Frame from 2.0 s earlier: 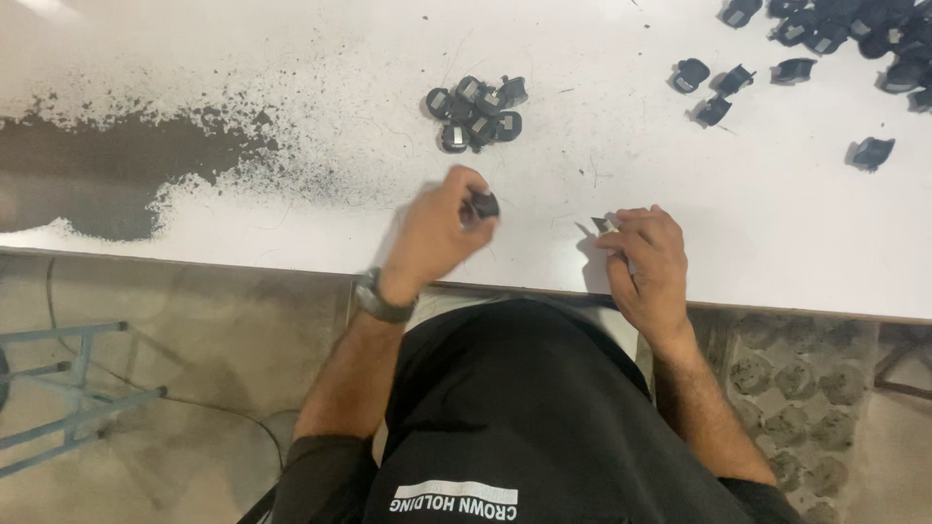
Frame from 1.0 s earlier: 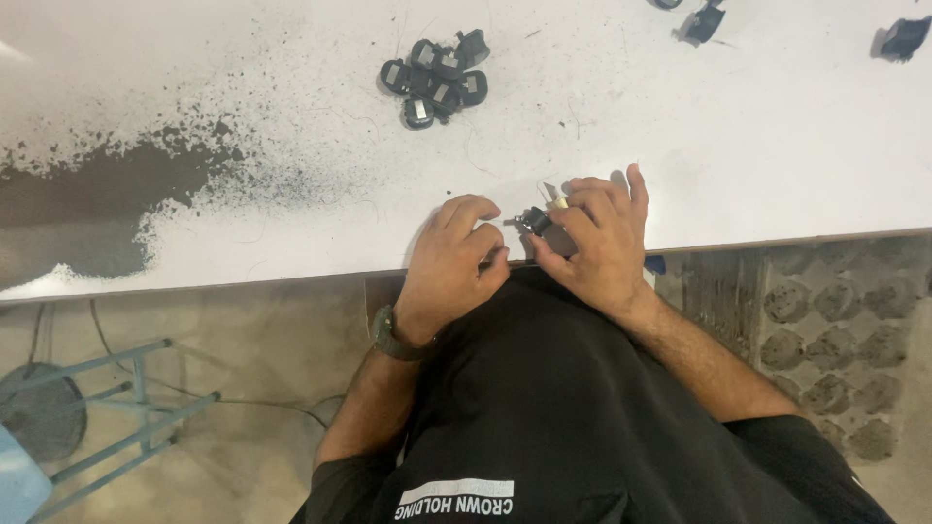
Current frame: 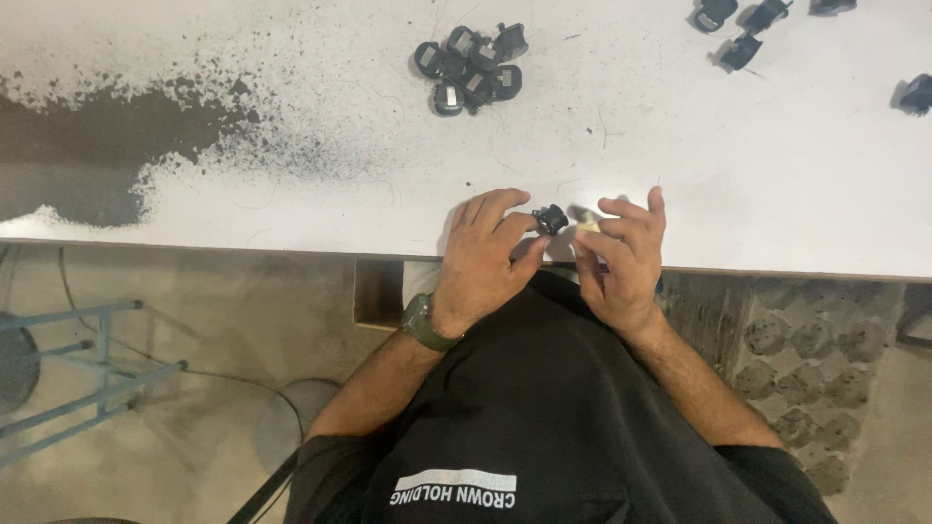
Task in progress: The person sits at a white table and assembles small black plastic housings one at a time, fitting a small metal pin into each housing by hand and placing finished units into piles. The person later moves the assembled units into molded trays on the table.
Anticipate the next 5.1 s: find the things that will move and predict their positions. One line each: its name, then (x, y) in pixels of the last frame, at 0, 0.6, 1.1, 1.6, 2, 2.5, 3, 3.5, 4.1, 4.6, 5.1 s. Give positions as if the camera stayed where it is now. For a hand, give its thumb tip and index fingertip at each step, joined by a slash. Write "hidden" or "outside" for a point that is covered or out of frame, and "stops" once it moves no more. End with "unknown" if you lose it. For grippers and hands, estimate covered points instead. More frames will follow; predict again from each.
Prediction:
small blade with taped handle: (585, 220) (570, 252) (569, 253) (571, 255) (566, 261) (570, 264) (579, 189) (575, 203) stops
left hand: (539, 243)/(533, 225) (534, 240)/(532, 225) (544, 243)/(546, 233) (534, 235)/(532, 226) (532, 237)/(533, 227) (529, 241)/(532, 227) (530, 235)/(529, 192) (543, 232)/(543, 221) (539, 238)/(542, 227) (551, 236)/(549, 229) (533, 234)/(528, 226)
right hand: (574, 238)/(580, 232) (563, 248)/(568, 241) (558, 247)/(567, 244) (563, 250)/(571, 250) (560, 249)/(565, 253) (559, 246)/(558, 247) (557, 243)/(567, 207) (552, 249)/(565, 221) stops

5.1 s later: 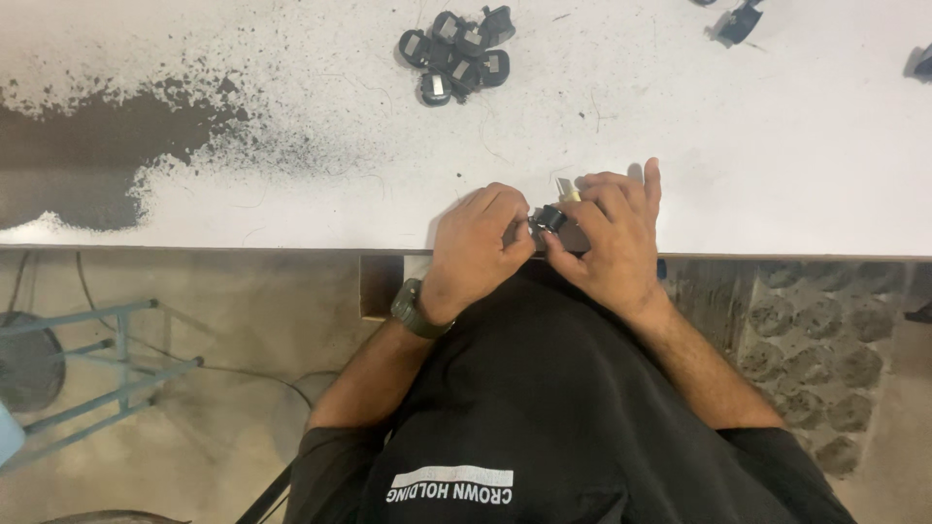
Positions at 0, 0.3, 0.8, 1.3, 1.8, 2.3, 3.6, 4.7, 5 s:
small blade with taped handle: (568, 191) (589, 197) (571, 252) (572, 251) (561, 248) (713, 134) (675, 145) (657, 146) (562, 173)
black plastic housing: (549, 220) (552, 216) (546, 219) (546, 218) (543, 212) (805, 21) stops
black plastic housing: (434, 87) (434, 87) (434, 87) (434, 87) (434, 87) (434, 87) (434, 87) (464, 178) (549, 225)
left hand: (523, 225)/(518, 216) (530, 227)/(518, 223) (531, 230)/(521, 226) (531, 231)/(521, 229) (526, 228)/(518, 224) (531, 230)/(531, 222) (378, 171)/(325, 130) (464, 200)/(466, 159) (533, 240)/(539, 218)
right hand: (549, 236)/(559, 208) (569, 227)/(574, 211) (560, 241)/(565, 233) (559, 243)/(563, 233) (553, 239)/(552, 229) (713, 146)/(731, 133) (681, 161)/(682, 155) (666, 172)/(655, 163) (557, 245)/(558, 194)

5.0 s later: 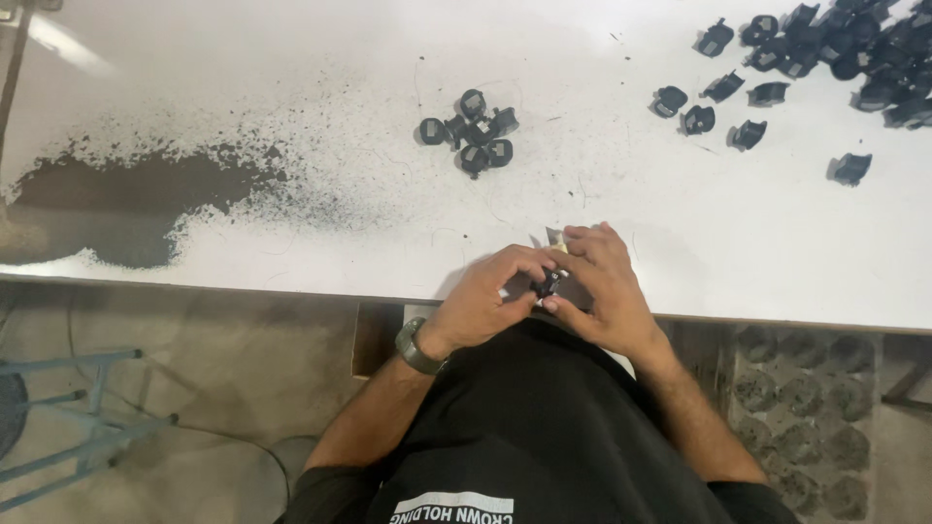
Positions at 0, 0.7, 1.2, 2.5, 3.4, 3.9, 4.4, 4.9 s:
small blade with taped handle: (556, 240) (556, 242) (566, 257) (559, 288) stops
left hand: (531, 295)/(537, 275) (532, 284)/(537, 260) (529, 282)/(542, 264) (526, 283)/(527, 271) (529, 280)/(526, 276) (523, 282)/(520, 275) stops
right hand: (552, 301)/(553, 257) (545, 291)/(554, 255) (549, 291)/(564, 266) (552, 290)/(557, 283) (551, 292)/(555, 285) (551, 299)/(554, 296) (551, 292)/(552, 290) (550, 293)/(548, 283)

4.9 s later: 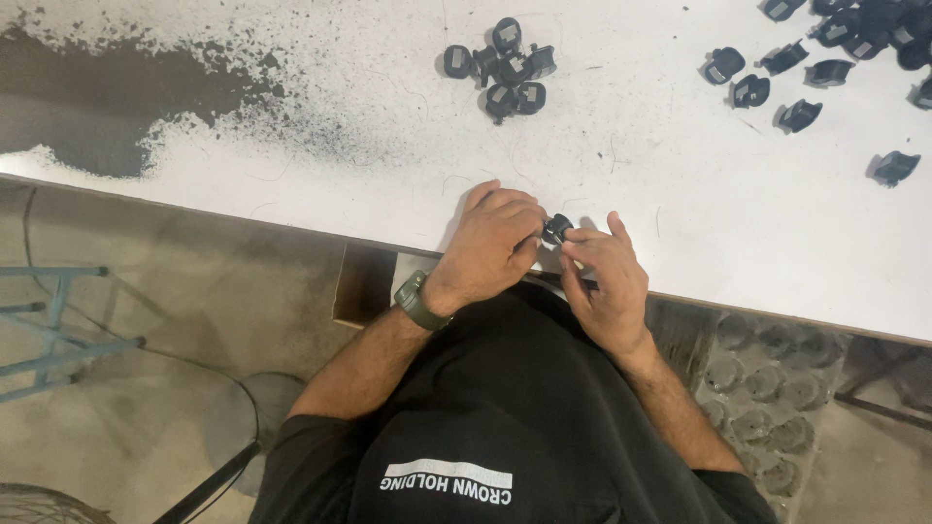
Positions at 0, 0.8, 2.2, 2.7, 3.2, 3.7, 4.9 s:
small blade with taped handle: (572, 259) (614, 197) (569, 212) (569, 211) (568, 210) (568, 210) (575, 210)
left hand: (533, 241)/(536, 235) (479, 215)/(482, 171) (544, 247)/(542, 231) (531, 248)/(535, 231) (532, 244)/(532, 231) stops
right hand: (566, 258)/(569, 247) (592, 242)/(605, 213) (551, 254)/(566, 228) (548, 253)/(564, 226) (549, 253)/(566, 225) stops

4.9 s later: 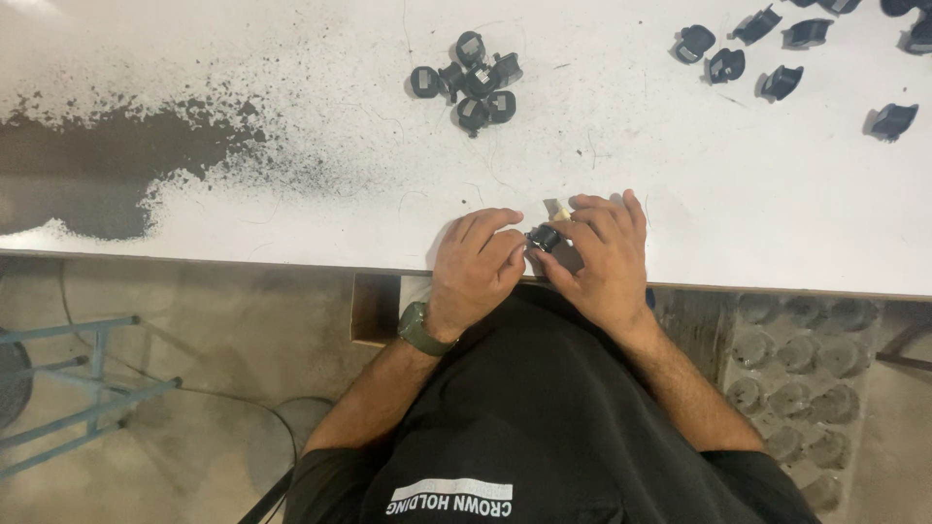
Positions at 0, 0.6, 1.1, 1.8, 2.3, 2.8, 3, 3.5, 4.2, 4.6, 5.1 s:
small blade with taped handle: (558, 213) (556, 217) (556, 215) (557, 210) (581, 222) (567, 269) (566, 267) (562, 265) (666, 191) (667, 194) (648, 188)
black plastic housing: (543, 237) (549, 245) (537, 246) (539, 239) (544, 239) (549, 242) (549, 242) (547, 242) (645, 153) (747, 87) (747, 87)
left hand: (518, 247)/(519, 237) (532, 252)/(531, 242) (513, 255)/(511, 245) (517, 248)/(509, 242) (524, 244)/(515, 242) (532, 249)/(521, 245) (533, 251)/(521, 246) (531, 250)/(520, 248) (510, 242)/(508, 232) (482, 215)/(480, 213) (474, 148)/(452, 126)
right hand: (541, 253)/(554, 225) (543, 261)/(550, 232) (537, 260)/(548, 235) (538, 255)/(550, 227) (570, 250)/(576, 235) (557, 265)/(564, 259) (556, 266)/(562, 259) (553, 261)/(556, 256) (650, 206)/(663, 198) (672, 211)/(671, 202) (658, 212)/(648, 205)

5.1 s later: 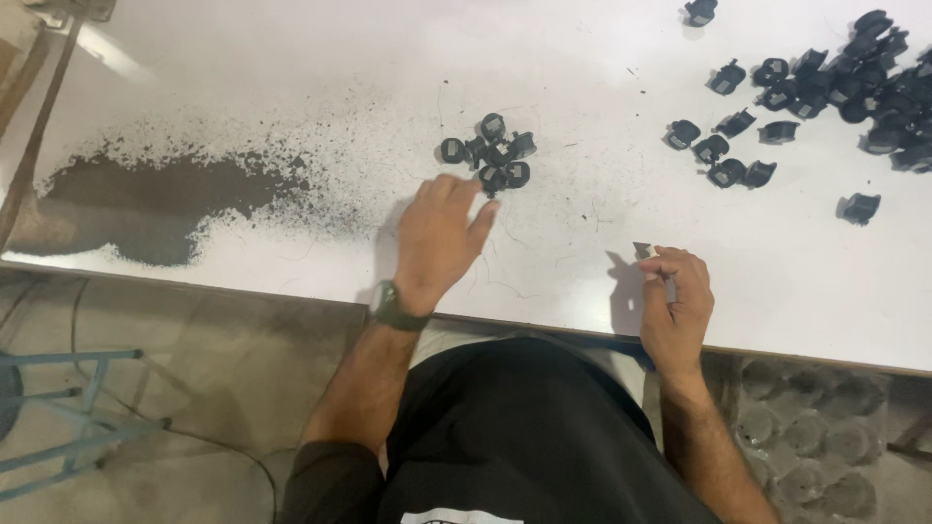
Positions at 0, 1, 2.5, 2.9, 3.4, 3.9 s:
small blade with taped handle: (647, 253) (620, 253) (590, 276) (577, 259) (576, 244) (576, 244)
black plastic housing: (515, 175) (559, 279) (561, 289) (558, 288) (561, 278) (530, 280)
left hand: (495, 209)/(477, 189) (555, 294)/(561, 270) (544, 302)/(544, 292) (549, 303)/(546, 287) (550, 291)/(548, 265) (522, 293)/(513, 270)
right hand: (656, 273)/(646, 267) (624, 283)/(618, 265) (573, 301)/(582, 288) (583, 292)/(598, 257) (653, 163)/(675, 118) (688, 94)/(697, 80)

